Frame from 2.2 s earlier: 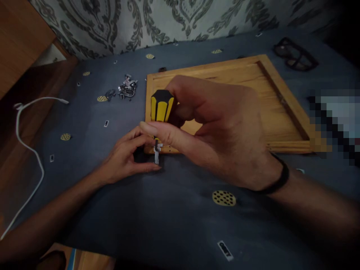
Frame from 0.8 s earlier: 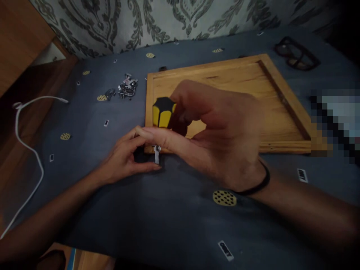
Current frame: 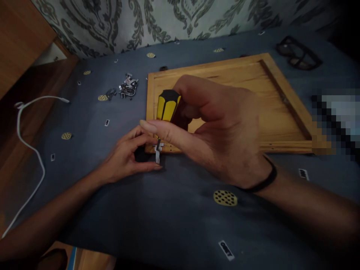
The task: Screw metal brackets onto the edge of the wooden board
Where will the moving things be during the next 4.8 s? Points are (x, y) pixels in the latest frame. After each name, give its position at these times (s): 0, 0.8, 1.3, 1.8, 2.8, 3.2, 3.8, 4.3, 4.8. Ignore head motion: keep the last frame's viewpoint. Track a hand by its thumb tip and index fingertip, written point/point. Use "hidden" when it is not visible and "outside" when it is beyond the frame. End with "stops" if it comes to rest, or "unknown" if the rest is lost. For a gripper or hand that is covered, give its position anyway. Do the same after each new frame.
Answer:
yellow and black screwdriver: (165, 114) (164, 111) (155, 124) hidden (161, 115) (160, 120) (161, 125) hidden (166, 113)
right hand: (138, 121)/(183, 125) (144, 123)/(147, 111) (138, 134)/(159, 135) unknown

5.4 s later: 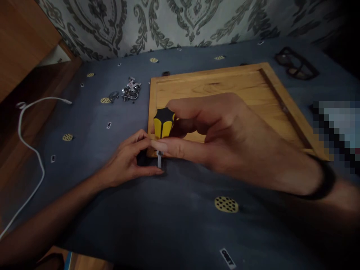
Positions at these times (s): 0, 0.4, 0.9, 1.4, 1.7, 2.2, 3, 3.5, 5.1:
yellow and black screwdriver: (163, 128) (160, 131) (180, 105) (168, 119) (167, 122) (167, 122) (161, 134) (198, 105) hidden
left hand: (163, 172)/(162, 150) (164, 169)/(158, 152) (164, 170)/(160, 151) (163, 171)/(160, 150) (164, 171)/(162, 149) (163, 171)/(161, 149) (164, 169)/(155, 156) (165, 170)/(162, 149) (164, 171)/(161, 151)
right hand: (151, 140)/(167, 149) (144, 139)/(167, 143) (149, 113)/(174, 122) (147, 129)/(172, 134) (147, 130)/(177, 138) (147, 130)/(184, 138) (142, 146)/(169, 147) (136, 136)/(160, 139) unknown

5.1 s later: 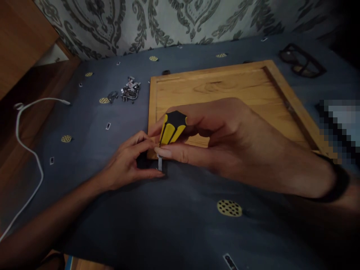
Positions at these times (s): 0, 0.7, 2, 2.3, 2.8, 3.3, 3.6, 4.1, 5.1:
yellow and black screwdriver: hidden (190, 103) (169, 124) (182, 108) (185, 116) (198, 123) stops
silver metal bracket: hidden hidden hidden hidden hidden hidden hidden (119, 94) (121, 104)
left hand: (164, 174)/(162, 153) (165, 174)/(161, 152) (164, 174)/(162, 151) (164, 176)/(163, 150) (144, 141)/(146, 137) (117, 98)/(119, 95) (120, 99)/(124, 100) (117, 96)/(117, 96) (116, 102)/(115, 108)

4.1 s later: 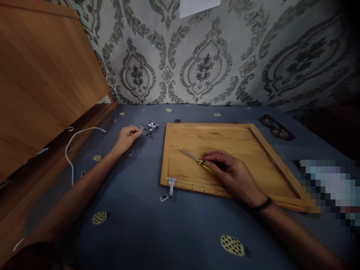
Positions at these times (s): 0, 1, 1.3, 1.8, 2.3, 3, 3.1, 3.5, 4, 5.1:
silver metal bracket: (144, 130) (146, 138) (154, 151) (182, 184) (185, 184) (182, 192) (184, 189) stops
left hand: (143, 132)/(142, 132) (143, 136)/(140, 140) (147, 151)/(147, 154) (168, 184)/(175, 186) (177, 184)/(177, 187) (179, 183)/(173, 189) (177, 180)/(174, 181) (180, 203)/(179, 179) (183, 204)/(180, 182) (182, 199)/(183, 183)
right hand: (204, 161)/(202, 162) (204, 162)/(202, 162) (203, 163)/(201, 163) (186, 189)/(184, 195) (192, 197)/(185, 194) (181, 207)/(181, 215) (183, 203)/(183, 212) (182, 197)/(185, 208) (182, 196)/(185, 207) (188, 195)/(185, 201)

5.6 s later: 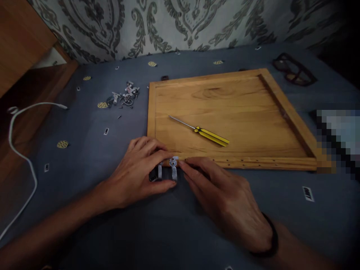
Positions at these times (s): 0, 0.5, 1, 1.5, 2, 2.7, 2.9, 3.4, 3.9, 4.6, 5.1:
left hand: (172, 178)/(174, 159) (172, 178)/(175, 158) (173, 187)/(166, 153) (174, 186)/(167, 158) (176, 182)/(173, 157) (174, 179)/(174, 158) (174, 178)/(174, 157) (173, 178)/(173, 158) (174, 178)/(174, 158) (173, 177)/(174, 158) (172, 185)/(167, 151)

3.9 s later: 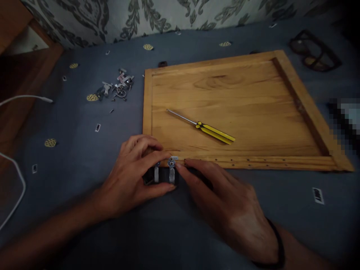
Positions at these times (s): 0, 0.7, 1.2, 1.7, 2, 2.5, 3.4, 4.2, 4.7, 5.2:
left hand: (172, 180)/(171, 158) (171, 179)/(172, 158) (169, 189)/(164, 151) (173, 188)/(168, 157) (172, 181)/(169, 158) (144, 148)/(147, 141) (113, 121)/(117, 121) (110, 123)/(115, 120) (88, 108)/(96, 99) (106, 93)/(104, 94)
right hand: (194, 178)/(178, 167) (194, 182)/(177, 168) (195, 182)/(176, 169) (193, 185)/(175, 168) (192, 186)/(175, 168) (195, 188)/(176, 169) (195, 181)/(174, 168) (197, 178)/(174, 167) (201, 183)/(174, 169) (201, 180)/(174, 168)

